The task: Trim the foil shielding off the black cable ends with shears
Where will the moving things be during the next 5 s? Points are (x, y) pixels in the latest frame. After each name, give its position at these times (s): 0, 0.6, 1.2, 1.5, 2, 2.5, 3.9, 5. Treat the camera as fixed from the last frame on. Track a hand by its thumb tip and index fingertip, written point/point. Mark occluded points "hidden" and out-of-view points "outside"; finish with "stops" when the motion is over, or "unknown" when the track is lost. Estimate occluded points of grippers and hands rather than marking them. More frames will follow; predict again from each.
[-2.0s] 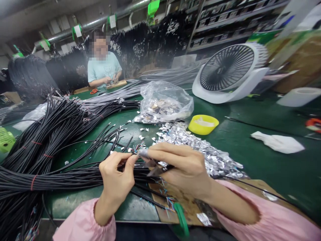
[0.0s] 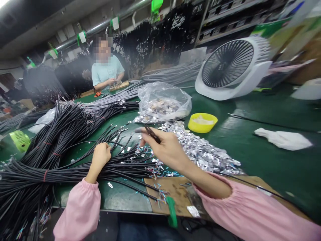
small black shears: (153, 135) (145, 145) (148, 150) (146, 153) (149, 152) (145, 150) (148, 150) (150, 150)
black cable: (110, 145) (114, 137) (118, 151) (117, 153) (119, 152) (121, 152) (125, 155) (122, 155)
left hand: (109, 147)/(110, 150) (116, 139)/(117, 132) (123, 150)/(123, 153) (123, 149)/(122, 154) (124, 149)/(127, 153) (127, 151)/(129, 154) (133, 154)/(136, 156) (129, 153)/(132, 160)
right hand: (142, 134)/(133, 132) (137, 145)/(132, 146) (134, 144)/(130, 143) (131, 148)/(127, 148) (133, 146)/(130, 147) (135, 150)/(138, 159) (141, 147)/(133, 150) (135, 146)/(131, 149)

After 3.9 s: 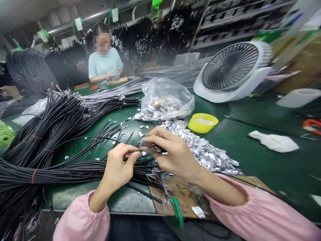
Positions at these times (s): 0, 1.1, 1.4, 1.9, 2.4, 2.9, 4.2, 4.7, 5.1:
small black shears: (160, 149) (162, 149) (159, 147) (155, 143) (147, 165) (158, 147) (157, 154) (153, 140) (148, 140)
black cable: (130, 153) (127, 153) (127, 149) (125, 153) (128, 155) (121, 150) (121, 153) (126, 155) (126, 153)
left hand: (138, 152)/(140, 154) (135, 151)/(137, 158) (134, 149)/(135, 144) (131, 150)/(134, 157) (137, 152)/(138, 153) (130, 149)/(127, 155) (128, 147)/(131, 159) (134, 152)/(136, 158) (131, 146)/(132, 159)
right hand: (150, 144)/(140, 148) (144, 143)/(139, 147) (144, 143)/(142, 149) (141, 142)/(138, 146) (150, 151)/(140, 156) (142, 144)/(136, 136) (139, 149)/(130, 149) (135, 147)/(140, 149) (134, 148)/(139, 150)

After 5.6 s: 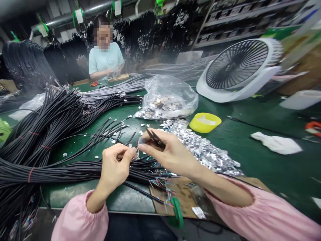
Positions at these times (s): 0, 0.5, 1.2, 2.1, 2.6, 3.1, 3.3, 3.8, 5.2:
small black shears: (156, 140) (181, 118) (155, 149) (166, 136) (162, 152) (164, 146) (163, 145) (160, 152) (162, 150)
left hand: (135, 148)/(136, 159) (133, 145)/(130, 164) (133, 146)/(135, 156) (131, 147)/(134, 161) (135, 149)/(135, 155) (136, 151)/(134, 158) (138, 152)/(135, 159) (138, 152)/(135, 159) (132, 146)/(134, 162)
right hand: (134, 145)/(146, 148) (159, 125)/(159, 130) (145, 146)/(142, 152) (151, 133)/(153, 138) (148, 146)/(141, 149) (143, 145)/(144, 152) (143, 146)/(144, 152) (146, 147)/(141, 149) (146, 148)/(146, 156)

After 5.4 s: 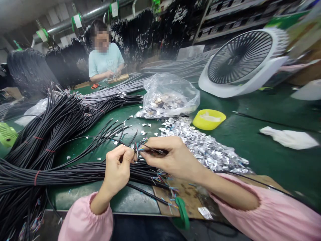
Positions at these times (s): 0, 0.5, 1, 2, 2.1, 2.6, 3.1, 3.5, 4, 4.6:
small black shears: (155, 151) (160, 141) (161, 147) (163, 150) (162, 151) (161, 151) (160, 153) (161, 155) (163, 153) (159, 155)
left hand: (132, 147)/(134, 165) (134, 152)/(136, 151) (132, 154)/(137, 149) (127, 151)/(130, 151) (128, 152)/(131, 150) (130, 153)/(132, 149) (127, 151)/(129, 148) (133, 149)/(130, 166) (134, 151)/(136, 157) (131, 153)/(127, 156)
right hand: (144, 150)/(145, 160) (144, 149)/(146, 154) (143, 147)/(149, 158) (144, 143)/(135, 148) (142, 145)/(134, 151) (140, 147)/(133, 155) (141, 146)/(134, 148) (142, 147)/(137, 154) (143, 150)/(142, 154) (140, 150)/(130, 152)

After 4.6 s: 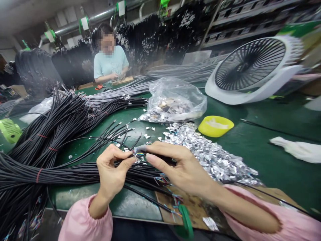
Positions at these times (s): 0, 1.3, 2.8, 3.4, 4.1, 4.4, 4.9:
small black shears: (166, 159) (167, 154) (160, 141) (156, 147) (163, 146) (165, 145) (162, 148)
black cable: (126, 157) (129, 157) (129, 155) (132, 155) stops
left hand: (135, 156)/(131, 159) (134, 152)/(138, 165) (137, 147)/(136, 162) (139, 150)/(140, 164) (140, 150)/(141, 160) (141, 152)/(141, 158) (142, 154)/(140, 158)
right hand: (145, 153)/(135, 155) (146, 151)/(144, 150) (146, 138)/(152, 146) (145, 147)/(149, 153) (146, 144)/(148, 151) (147, 145)/(147, 152) (148, 150)/(153, 158)

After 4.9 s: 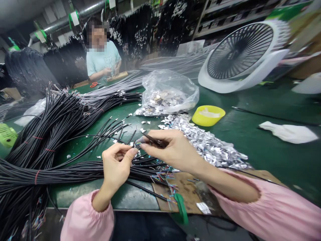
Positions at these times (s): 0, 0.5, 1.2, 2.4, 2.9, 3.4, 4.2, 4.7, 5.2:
small black shears: (154, 141) (157, 141) (157, 148) (168, 129) (163, 134) (165, 141) (162, 142) (164, 142) (165, 141)
black cable: hidden hidden hidden (122, 130) (134, 138) (136, 142) (132, 138) (133, 139) (133, 141)
left hand: (137, 148)/(135, 152) (137, 149)/(135, 153) (139, 150)/(136, 149) (124, 133)/(125, 134) (140, 140)/(141, 141) (144, 143)/(143, 148) (145, 137)/(139, 143) (146, 139)/(138, 143) (143, 138)/(143, 148)
right hand: (141, 144)/(146, 151) (143, 143)/(145, 150) (145, 145)/(139, 150) (153, 123)/(154, 137) (147, 130)/(151, 140) (149, 137)/(148, 142) (145, 137)/(136, 137) (145, 139)/(136, 140) (150, 137)/(144, 138)

